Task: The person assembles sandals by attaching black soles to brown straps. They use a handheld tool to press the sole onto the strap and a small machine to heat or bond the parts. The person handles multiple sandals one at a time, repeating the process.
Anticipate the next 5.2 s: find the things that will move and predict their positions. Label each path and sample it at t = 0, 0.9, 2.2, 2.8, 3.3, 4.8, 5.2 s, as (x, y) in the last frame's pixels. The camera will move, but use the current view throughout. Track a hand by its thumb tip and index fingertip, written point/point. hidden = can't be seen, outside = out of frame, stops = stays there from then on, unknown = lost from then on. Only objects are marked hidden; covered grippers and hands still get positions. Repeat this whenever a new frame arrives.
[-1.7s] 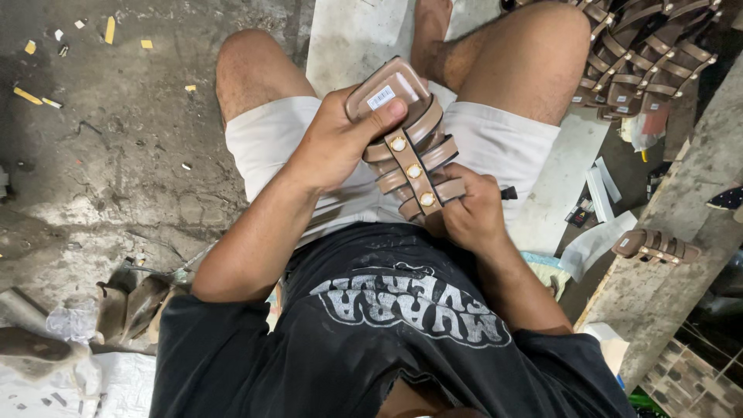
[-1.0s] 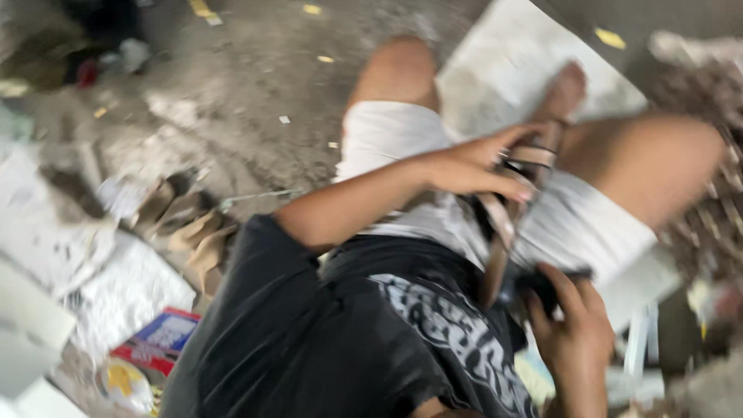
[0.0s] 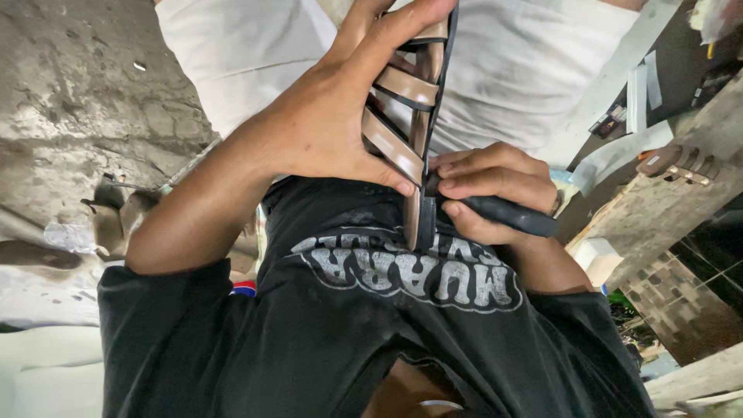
brown strappy sandal with black sole: (412, 122) (413, 107) (385, 110) (401, 124) (397, 122) (433, 106) (438, 101)
black-handled hammer-like tool: (493, 210) (501, 190) (481, 169) (513, 189) (511, 199) (567, 139) (557, 165)
left hand: (401, 188)/(428, 20) (418, 165)/(431, 65) (385, 152)/outside (400, 177)/(371, 17) (388, 204)/(351, 9) (435, 120)/outside (439, 160)/(469, 43)
right hand: (447, 199)/(450, 183) (446, 194)/(443, 179) (433, 172)/(433, 154) (438, 200)/(441, 182) (454, 200)/(458, 182) (494, 141)/(499, 105) (476, 166)/(478, 145)

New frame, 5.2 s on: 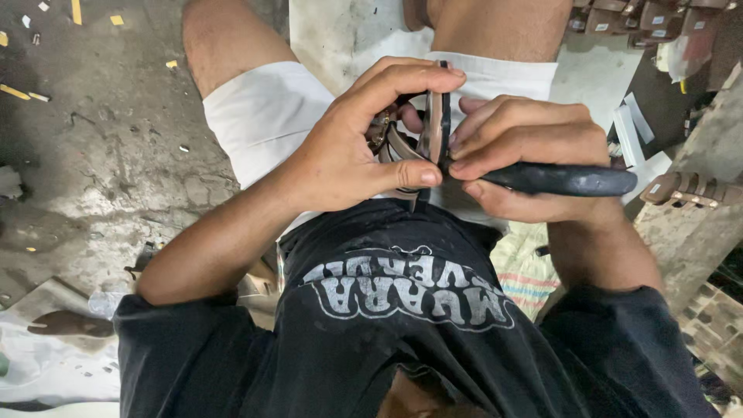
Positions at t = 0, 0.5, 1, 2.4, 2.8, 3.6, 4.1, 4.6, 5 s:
brown strappy sandal with black sole: (425, 137) (426, 145) (433, 163) (402, 184) (398, 169) (386, 143) (395, 143) (402, 139) (417, 140)
black-handled hammer-like tool: (540, 179) (539, 187) (586, 202) (503, 208) (515, 191) (485, 199) (492, 202) (496, 198) (511, 207)
left hand: (435, 186)/(442, 91) (437, 159)/(446, 115) (450, 217)/(464, 135) (418, 221)/(444, 182) (430, 205)/(440, 129) (395, 209)/(381, 57) (409, 220)/(399, 72) (409, 218)/(413, 96) (419, 231)/(439, 124)
right hand: (468, 187)/(466, 169) (481, 187)/(483, 167) (496, 219)/(491, 198) (454, 224)/(451, 212) (449, 214)/(446, 175) (444, 209)/(441, 193) (448, 217)/(444, 204) (457, 213)/(453, 198) (458, 224)/(457, 214)

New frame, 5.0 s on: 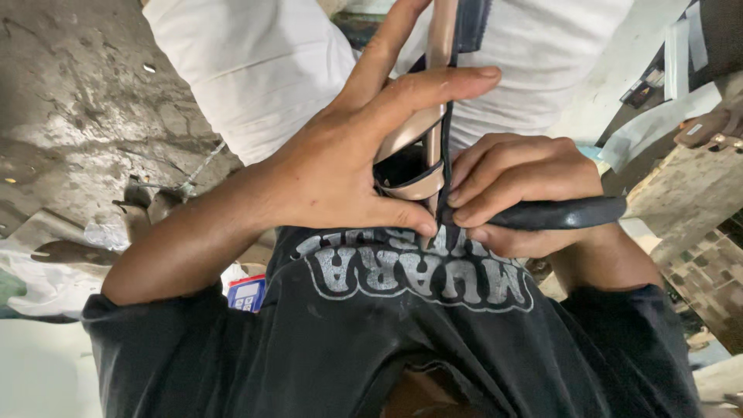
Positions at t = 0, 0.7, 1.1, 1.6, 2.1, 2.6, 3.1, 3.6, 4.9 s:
brown strappy sandal with black sole: (430, 128) (431, 126) (432, 132) (421, 145) (422, 146) (419, 155) (413, 158) (435, 49) (464, 79)
black-handled hammer-like tool: (536, 214) (555, 188) (541, 199) (538, 196) (541, 180) (538, 184) (536, 164) hidden (508, 196)
left hand: (424, 234)/(463, 111) (428, 205)/(433, 23) (420, 189)/outside (416, 172)/(420, 26) (412, 172)/(424, 20) (420, 162)/(437, 38) (419, 150)/(442, 6) (514, 148)/(675, 193) (411, 45)/(421, 17)
right hand: (470, 228)/(470, 217) (499, 203)/(493, 188) (490, 210)/(485, 194) (475, 217)/(473, 200) (469, 194)/(471, 179) (464, 187)/(469, 170) (472, 154)/(474, 119) (600, 134)/(605, 85) (537, 100)/(565, 80)

